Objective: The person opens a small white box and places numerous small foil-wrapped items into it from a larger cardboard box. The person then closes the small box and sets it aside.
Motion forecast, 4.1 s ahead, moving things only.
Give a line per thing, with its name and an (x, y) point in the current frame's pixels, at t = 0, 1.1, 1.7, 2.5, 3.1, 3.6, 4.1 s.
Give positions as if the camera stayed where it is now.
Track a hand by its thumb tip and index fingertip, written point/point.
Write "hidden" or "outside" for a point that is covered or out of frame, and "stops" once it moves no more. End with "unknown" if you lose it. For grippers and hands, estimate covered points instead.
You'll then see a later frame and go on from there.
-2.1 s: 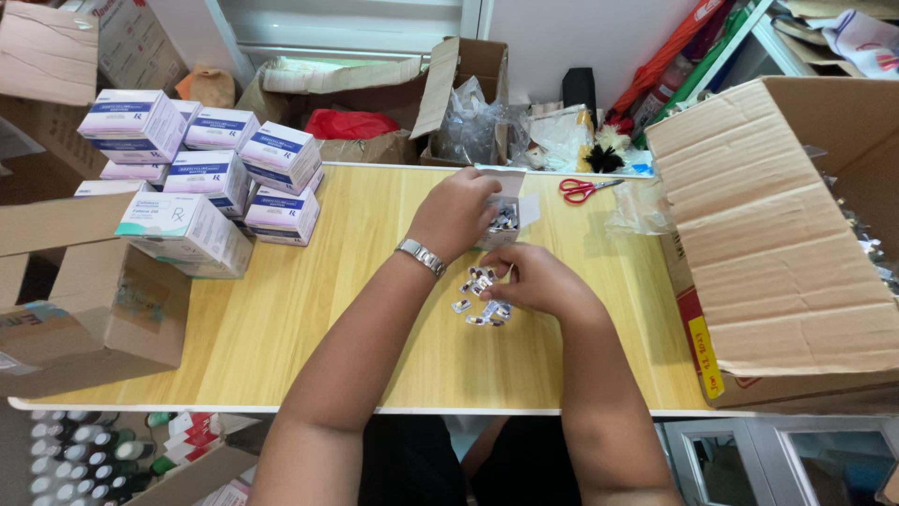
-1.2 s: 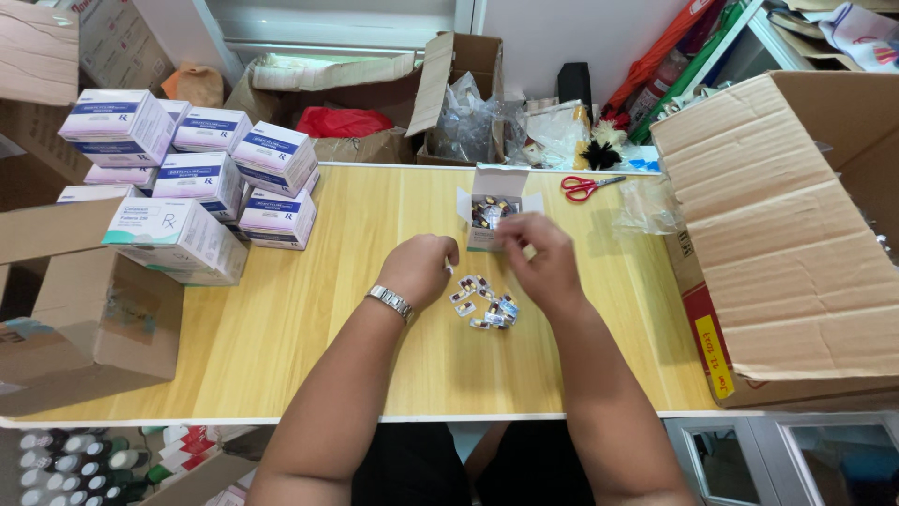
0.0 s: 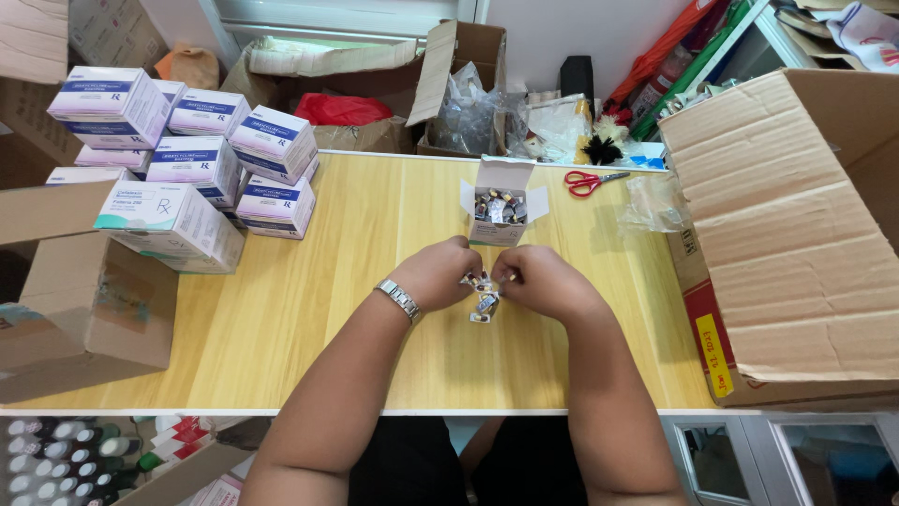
left hand: (469, 289)/(475, 278) (488, 216)/(501, 206) (462, 312)/(452, 293) (480, 216)/(483, 209) (483, 260)/(479, 256) (479, 244)/(475, 245) (491, 325)/(496, 304)
right hand: (504, 286)/(499, 279) (515, 298)/(519, 293) (505, 254)/(506, 241) (506, 247)/(504, 235) (507, 297)/(503, 279) (498, 285)/(495, 281) (513, 273)/(515, 271)

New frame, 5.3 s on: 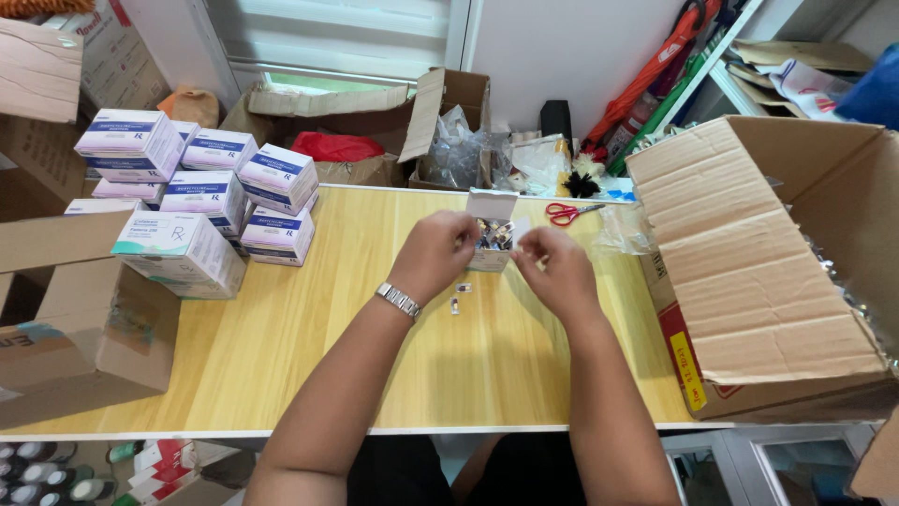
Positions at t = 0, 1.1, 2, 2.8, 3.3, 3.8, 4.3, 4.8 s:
small white box with teal stripe: (492, 239) (492, 239) (492, 239) (492, 239) (490, 247) (483, 263) (489, 278) (480, 270)
left hand: (471, 239)/(472, 235) (452, 333)/(453, 333) (443, 311)/(438, 316) (467, 269)/(429, 229) (477, 271)/(458, 233) (469, 285)/(465, 248) (473, 296)/(469, 256) (469, 289)/(468, 230)
right hand: (513, 252)/(524, 243) (465, 303)/(454, 289) (501, 254)/(500, 250) (531, 265)/(531, 241) (505, 272)/(519, 234) (502, 274)/(502, 242) (506, 270)/(519, 261) (494, 272)/(485, 255)

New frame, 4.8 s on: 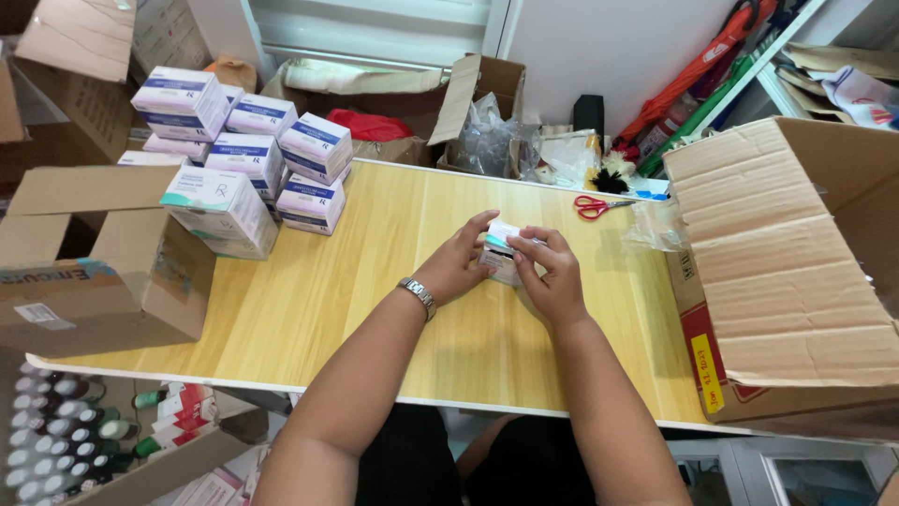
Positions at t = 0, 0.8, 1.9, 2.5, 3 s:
small white box with teal stripe: (506, 252) (505, 253) (510, 253) (514, 246) (465, 223)
left hand: (492, 272)/(496, 213) (495, 247)/(507, 232) (494, 272)/(501, 246) (524, 281)/(508, 241) (475, 254)/(461, 207)
right hand: (519, 256)/(511, 238) (517, 260)/(511, 247) (515, 265)/(531, 258) (521, 267)/(532, 259) (537, 247)/(529, 247)

